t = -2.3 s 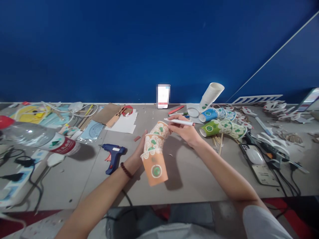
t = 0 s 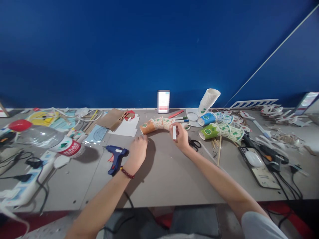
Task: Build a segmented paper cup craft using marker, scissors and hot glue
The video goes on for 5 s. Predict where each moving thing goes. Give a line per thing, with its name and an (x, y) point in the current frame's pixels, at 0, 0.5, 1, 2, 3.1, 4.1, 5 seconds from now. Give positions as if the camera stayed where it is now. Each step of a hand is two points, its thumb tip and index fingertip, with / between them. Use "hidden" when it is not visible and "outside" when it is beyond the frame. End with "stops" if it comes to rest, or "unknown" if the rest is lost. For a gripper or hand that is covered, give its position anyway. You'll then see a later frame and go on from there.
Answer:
white marker: (174, 133) (187, 145) (183, 141) (180, 143) (173, 148) stops
green-patterned paper cup scrap: (186, 126) (186, 126) (186, 126) (186, 126) (186, 126) (178, 122) (164, 140)
left hand: (140, 143)/(144, 140) (153, 148)/(158, 146) (157, 146)/(157, 147) (166, 148)/(166, 148) (164, 149)/(166, 150) (164, 147)/(163, 138) (158, 140)/(157, 131)
right hand: (171, 132)/(172, 126) (180, 141)/(177, 138) (178, 142)/(178, 143) (174, 145)/(177, 148) (192, 127)/(191, 126) (182, 119)/(182, 119) (190, 138)/(190, 138)

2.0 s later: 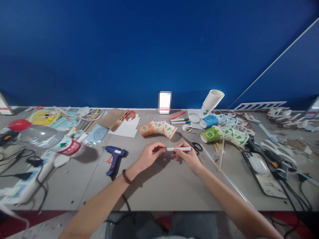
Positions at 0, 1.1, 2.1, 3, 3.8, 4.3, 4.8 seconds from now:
white marker: (179, 149) (172, 153) stops
black-handled scissors: (193, 145) (193, 145) (193, 145) (193, 145) (191, 146) (186, 155) (183, 164)
green-patterned paper cup scrap: (187, 127) (188, 128) (178, 124) (164, 142) (165, 144) (164, 144) (165, 148)
left hand: (165, 150)/(166, 150) (164, 152)/(165, 152) (164, 149)/(163, 140) (158, 142)/(157, 132) (158, 143)/(160, 137) (157, 142)/(160, 134) (161, 146)/(164, 138)
right hand: (174, 148)/(177, 150) (194, 129)/(192, 129) (183, 122)/(183, 121) (191, 141)/(191, 141) (195, 148)/(195, 148) (189, 159)/(188, 159) (188, 169)/(186, 166)

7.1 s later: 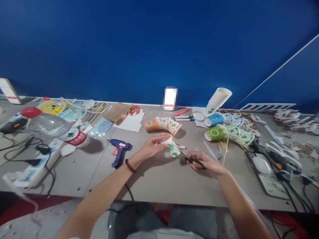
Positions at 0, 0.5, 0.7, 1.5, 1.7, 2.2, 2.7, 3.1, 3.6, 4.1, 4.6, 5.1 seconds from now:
black-handled scissors: (189, 159) (189, 158) (189, 158) (189, 158) (189, 158) (189, 158) (190, 158) (192, 158) (194, 141) (188, 137) (185, 140) (183, 142)
green-patterned paper cup scrap: (172, 147) (172, 147) (172, 147) (172, 147) (172, 147) (172, 147) (171, 146) (170, 145) (169, 139) stops
left hand: (169, 146)/(171, 137) (169, 146)/(171, 137) (169, 145)/(171, 137) (168, 146)/(171, 137) (168, 146)/(171, 136) (168, 146)/(171, 137) (168, 146)/(172, 136) (166, 143)/(168, 136) (165, 141)/(165, 132) (170, 147)/(167, 137) stops
right hand: (190, 163)/(188, 163) (191, 163)/(189, 163) (191, 163)/(189, 163) (189, 163)/(189, 163) (190, 163)/(190, 163) (190, 163)/(191, 163) (191, 161)/(192, 163) (196, 162)/(194, 163) (187, 148)/(191, 144) (178, 142)/(188, 137) (176, 149)/(182, 143) (173, 151)/(180, 143)

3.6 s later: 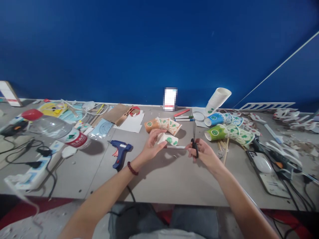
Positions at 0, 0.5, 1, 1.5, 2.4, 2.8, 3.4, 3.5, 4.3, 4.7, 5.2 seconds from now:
black-handled scissors: (194, 141) (188, 137) (185, 140) (183, 142) (194, 137) (186, 142) (179, 147) stops
green-patterned paper cup scrap: (169, 139) (171, 141) (168, 140) (169, 141) (165, 138) (161, 138) stops
left hand: (165, 141)/(165, 132) (171, 147)/(167, 138) (169, 144)/(166, 137) (171, 147)/(167, 138) (167, 141)/(168, 135) (158, 131)/(163, 137) (157, 131)/(161, 137) (158, 132)/(161, 137) stops
right hand: (187, 148)/(192, 144) (178, 142)/(188, 137) (176, 149)/(182, 143) (173, 151)/(181, 143) (182, 143)/(191, 140) (180, 145)/(183, 141) (177, 152)/(180, 150) (177, 152)/(180, 150) (177, 153)/(181, 154) stops

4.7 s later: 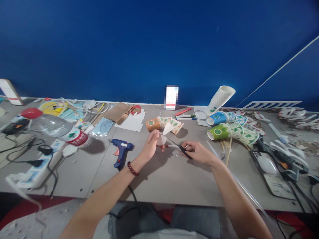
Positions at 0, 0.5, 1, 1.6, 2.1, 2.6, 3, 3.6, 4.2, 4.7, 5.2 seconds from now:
white marker: (174, 146) (174, 146) (174, 146) (174, 146) (174, 146) (174, 146) (174, 146) (174, 146) (182, 145) (192, 163) (217, 204)
red marker cap: hidden hidden hidden (166, 146) (166, 146) (166, 146) (166, 146) (165, 146) (171, 145) (173, 154) hidden
black-handled scissors: (181, 147) (181, 147) (186, 145) (193, 134) (194, 133) (194, 134) stops
green-patterned paper cup scrap: (162, 139) (162, 139) (159, 138) (151, 137) (145, 137) stops
small triangular paper piece: (168, 129) (167, 129) (164, 134) (162, 140) hidden hidden hidden (166, 136) (168, 140) (172, 145) (172, 145)
left hand: (161, 131)/(161, 139) (160, 131)/(161, 138) (158, 130)/(160, 135) (151, 132)/(150, 136) (159, 139)/(163, 139) (161, 141)/(164, 142) (161, 138)/(164, 137) (163, 139)/(166, 134) (165, 143)/(167, 137) (165, 148)/(173, 141) (181, 185)/(174, 187)
right hand: (180, 153)/(183, 154) (180, 153)/(183, 154) (181, 147)/(185, 149) (188, 135)/(193, 139) (192, 134)/(195, 139) (191, 137)/(194, 139) (191, 139)/(194, 137) (176, 148)/(175, 148) (183, 145)/(182, 146) (188, 157)/(186, 158) (218, 207)/(193, 184)

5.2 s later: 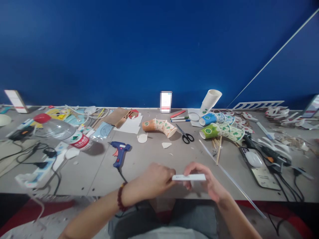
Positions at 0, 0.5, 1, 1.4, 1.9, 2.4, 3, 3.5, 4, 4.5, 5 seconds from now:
white marker: (189, 177) (192, 228) (199, 156) (180, 141) (178, 143) (175, 142) stops
left hand: (175, 180)/(169, 183) (168, 228)/(161, 220) (160, 173)/(163, 170) (163, 155)/(165, 151) stops
right hand: (203, 193)/(185, 177) (189, 228)/(182, 238) (192, 151)/(189, 156) (172, 137)/(174, 141) (170, 140)/(170, 143) stops

